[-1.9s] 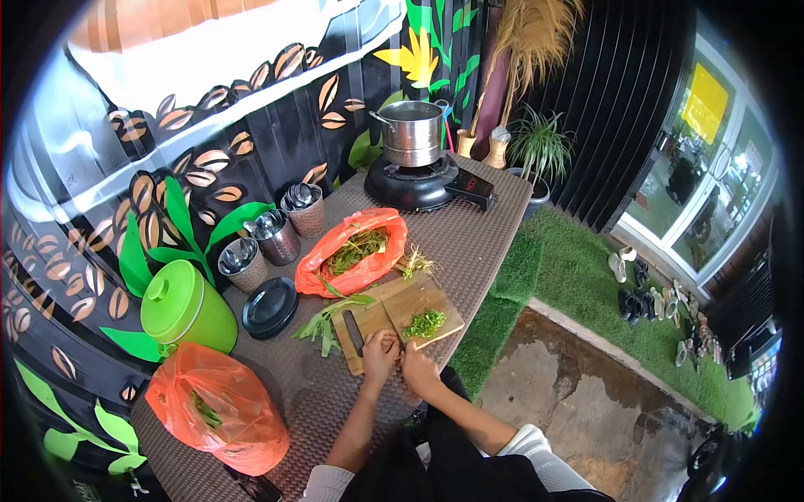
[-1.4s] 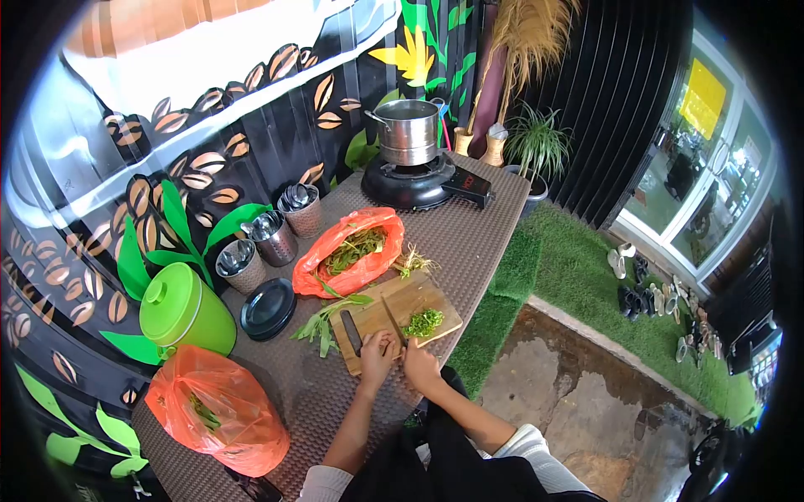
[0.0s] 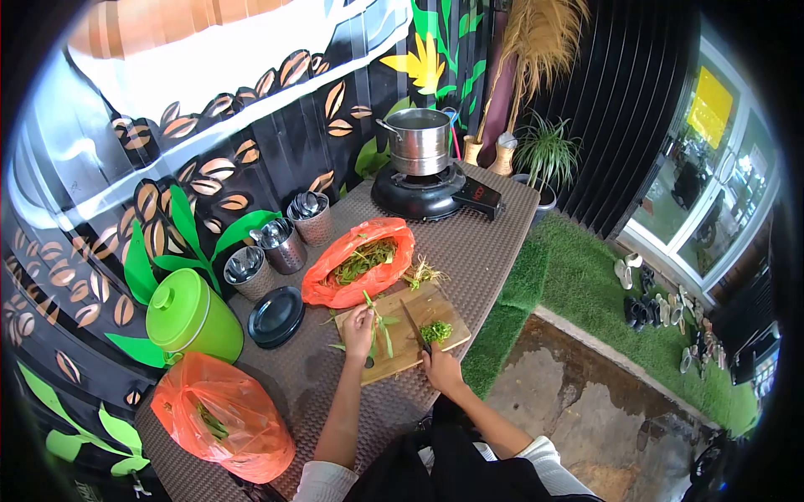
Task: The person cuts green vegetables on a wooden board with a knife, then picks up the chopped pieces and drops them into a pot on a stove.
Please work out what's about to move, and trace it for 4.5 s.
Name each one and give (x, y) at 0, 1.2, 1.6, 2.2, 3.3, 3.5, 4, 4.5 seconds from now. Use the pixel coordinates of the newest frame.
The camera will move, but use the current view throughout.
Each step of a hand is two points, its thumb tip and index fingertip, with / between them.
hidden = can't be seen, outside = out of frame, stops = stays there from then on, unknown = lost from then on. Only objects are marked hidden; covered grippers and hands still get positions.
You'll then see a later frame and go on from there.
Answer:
kitchen knife with black handle: (417, 334) (382, 328) (382, 329) (383, 325) (397, 316) (401, 317) (391, 321) (387, 321)
bunch of leafy green stalks: (373, 324) (393, 360) (395, 363) (396, 359) (395, 356) (393, 353) (396, 354) (401, 351)
left hand: (371, 308)/(372, 300) (385, 331)/(390, 325) (388, 335)/(390, 325) (386, 328)/(391, 319) (377, 323)/(382, 322) (379, 321)/(384, 320) (383, 317)/(388, 311) (387, 322)/(390, 315)
right hand: (423, 350)/(433, 350) (400, 344)/(396, 322) (399, 344)/(395, 323) (394, 339)/(392, 319) (403, 320)/(399, 329) (411, 326)/(406, 330) (402, 340)/(400, 324) (402, 339)/(402, 317)

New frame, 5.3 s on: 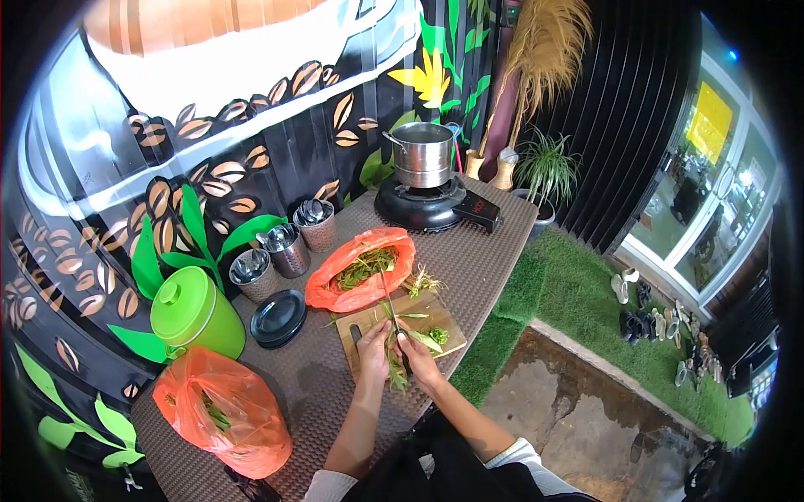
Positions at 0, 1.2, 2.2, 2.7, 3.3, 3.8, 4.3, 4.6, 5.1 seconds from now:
kitchen knife with black handle: (394, 323) (395, 327) (409, 328) (406, 303) (421, 306) (411, 313) (403, 318) stops
bunch of leafy green stalks: (397, 354) (397, 335) (409, 338) (406, 339) (417, 336) (415, 342) (417, 332) (413, 338) (412, 340)
left hand: (386, 322)/(388, 316) (386, 316)/(386, 308) (401, 324)/(395, 314) (391, 316)/(385, 314) (400, 311)/(400, 303) (405, 309)/(404, 303) (400, 317)/(402, 311) (403, 318)/(409, 315) (400, 323)/(406, 325)
right hand: (399, 334)/(395, 318) (406, 340)/(400, 330) (413, 329)/(409, 322) (418, 311)/(417, 318) (429, 322)/(428, 332) (431, 322)/(414, 328) (424, 330)/(426, 317) (416, 333)/(416, 314) (413, 333)/(414, 316)

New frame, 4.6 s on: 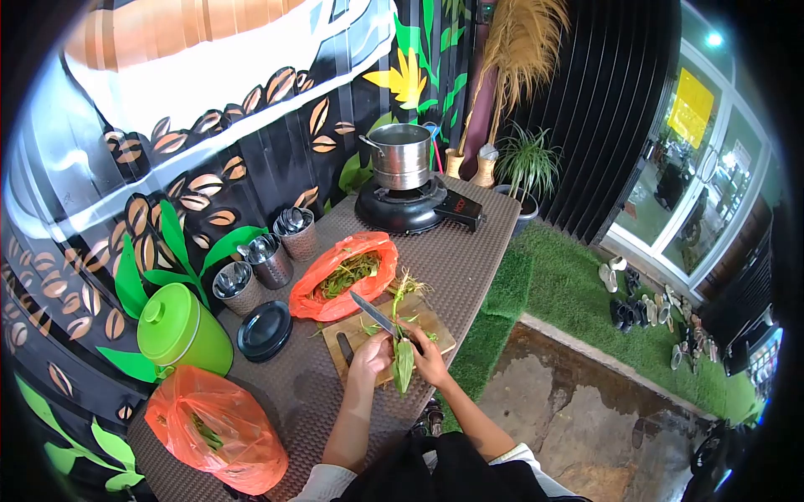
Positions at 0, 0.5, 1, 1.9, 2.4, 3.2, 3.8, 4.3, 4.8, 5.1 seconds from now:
kitchen knife with black handle: (388, 325) (386, 325) (375, 318) (403, 314) (391, 336) (392, 323) (389, 312) (388, 326) (399, 328) (392, 319)
bunch of leafy green stalks: (401, 344) (400, 346) (393, 340) (383, 327) (394, 325) (402, 338) (394, 332) stops
left hand: (389, 324)/(395, 320) (386, 329)/(393, 330) (377, 324)/(386, 322) (349, 315)/(351, 315) (370, 309)/(364, 307) (392, 316)/(391, 315) (374, 315)/(372, 314) (366, 312)/(368, 311) (378, 314)/(378, 311) (385, 316)/(383, 313)
right hand: (403, 339)/(402, 320) (400, 339)/(400, 321) (391, 333)/(386, 321) (409, 308)/(409, 318) (397, 341)/(394, 330) (407, 338)/(406, 325) (399, 312)/(397, 324) (407, 338)/(403, 332) (411, 337)/(410, 323) (407, 335)/(404, 321)

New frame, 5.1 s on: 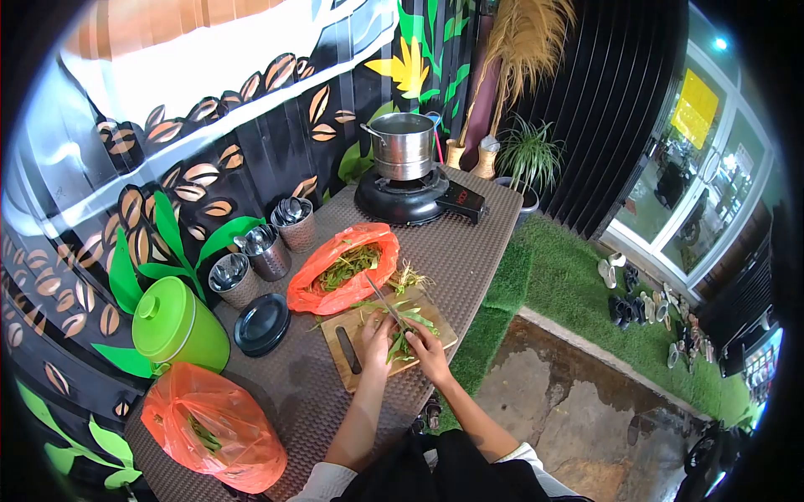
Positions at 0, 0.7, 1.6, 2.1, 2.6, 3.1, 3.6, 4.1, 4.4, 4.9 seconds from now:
left hand: (387, 311)/(384, 308) (374, 314)/(369, 310) (386, 310)/(381, 305) (391, 312)/(388, 308) (388, 313)/(384, 309) (378, 317)/(372, 307) (392, 316)/(393, 304) (398, 318)/(399, 308) (394, 318)/(391, 311) (369, 326)/(368, 323)
right hand: (409, 332)/(406, 317) (404, 314)/(407, 306) (413, 322)/(404, 318) (414, 322)/(405, 311) (406, 311)/(402, 303) (416, 316)/(411, 319) (421, 327)/(414, 319) (415, 332)/(407, 320) (405, 331)/(403, 319) (392, 311)/(392, 322)

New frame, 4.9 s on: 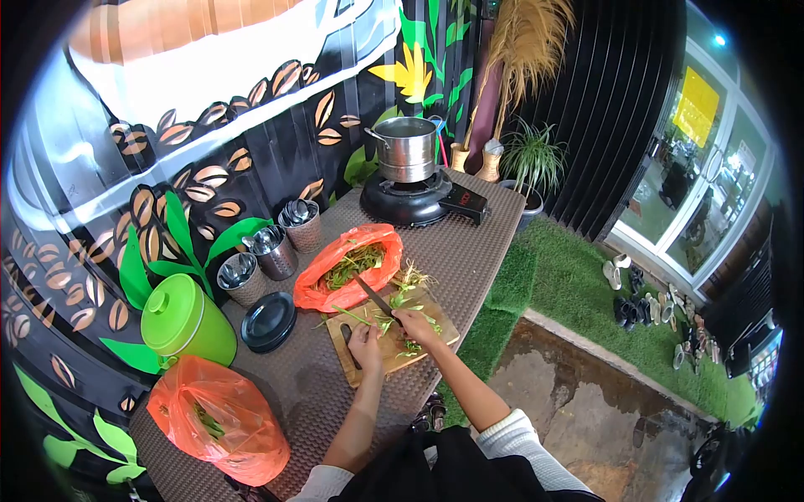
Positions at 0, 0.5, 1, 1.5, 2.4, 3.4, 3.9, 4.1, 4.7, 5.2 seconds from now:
kitchen knife with black handle: (384, 307) (436, 301) (438, 321) (407, 352) (425, 344) (424, 348) (423, 345) (422, 348) (417, 343) (416, 340)
bunch of leafy green stalks: (392, 314) (404, 311) (400, 298) (390, 302) stops
thin green stem piece: hidden hidden (379, 282) (362, 294) (382, 328) stops
left hand: (372, 322)/(371, 318) (398, 310)/(400, 312) (388, 297)/(391, 295) (369, 309)/(370, 308) (405, 355)/(404, 348) (405, 342)/(403, 336) (411, 338)/(409, 335) (411, 341)/(410, 339) (411, 341)/(407, 331) (408, 339)/(403, 332)
right hand: (394, 306)/(394, 318) (445, 306)/(435, 317) (447, 333)/(436, 337) (421, 372)/(424, 372) (436, 366)/(436, 370) (430, 363)/(436, 364) (429, 360)/(438, 365) (426, 365)/(434, 368) (424, 362)/(434, 363) (421, 361)/(429, 354)

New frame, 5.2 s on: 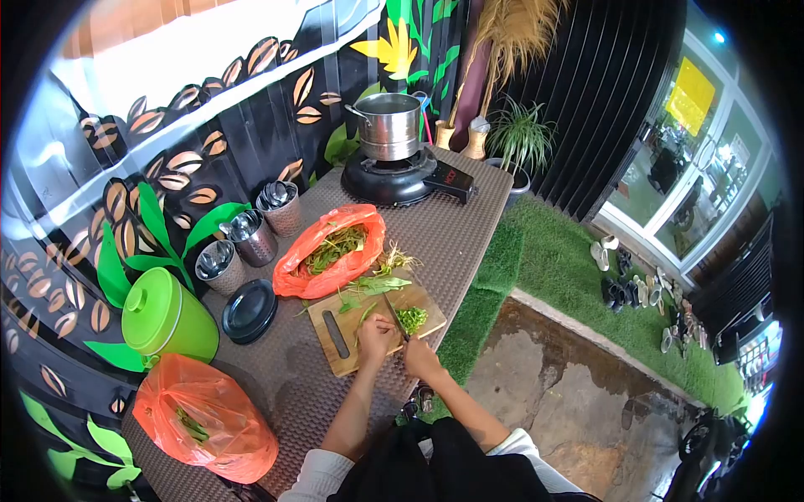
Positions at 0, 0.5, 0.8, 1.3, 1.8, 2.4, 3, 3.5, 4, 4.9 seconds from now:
kitchen knife with black handle: (401, 326) (401, 331) (398, 326) (397, 331) (394, 327) (396, 331) (399, 323) (393, 325) (401, 313) (407, 298)
thin green stem piece: (366, 312) (366, 312) (366, 312) (366, 312) (366, 312) (366, 312) (375, 308) (373, 330) (383, 319) (386, 309)
left hand: (393, 326)/(387, 318) (392, 325)/(386, 320) (392, 327)/(388, 324) (390, 327)/(386, 322) (389, 328)/(385, 321) (387, 327)/(383, 322) (377, 308)/(374, 305) (370, 311)/(374, 306) (379, 313)/(376, 302) (390, 308)/(389, 296)
right hand: (407, 349)/(415, 341) (404, 349)/(414, 346) (401, 344)/(411, 345) (406, 354)/(412, 344) (402, 343)/(411, 335) (400, 350)/(411, 344) (400, 339)/(410, 340) (399, 341)/(409, 339) (407, 329)/(410, 329) (420, 310)/(407, 315)

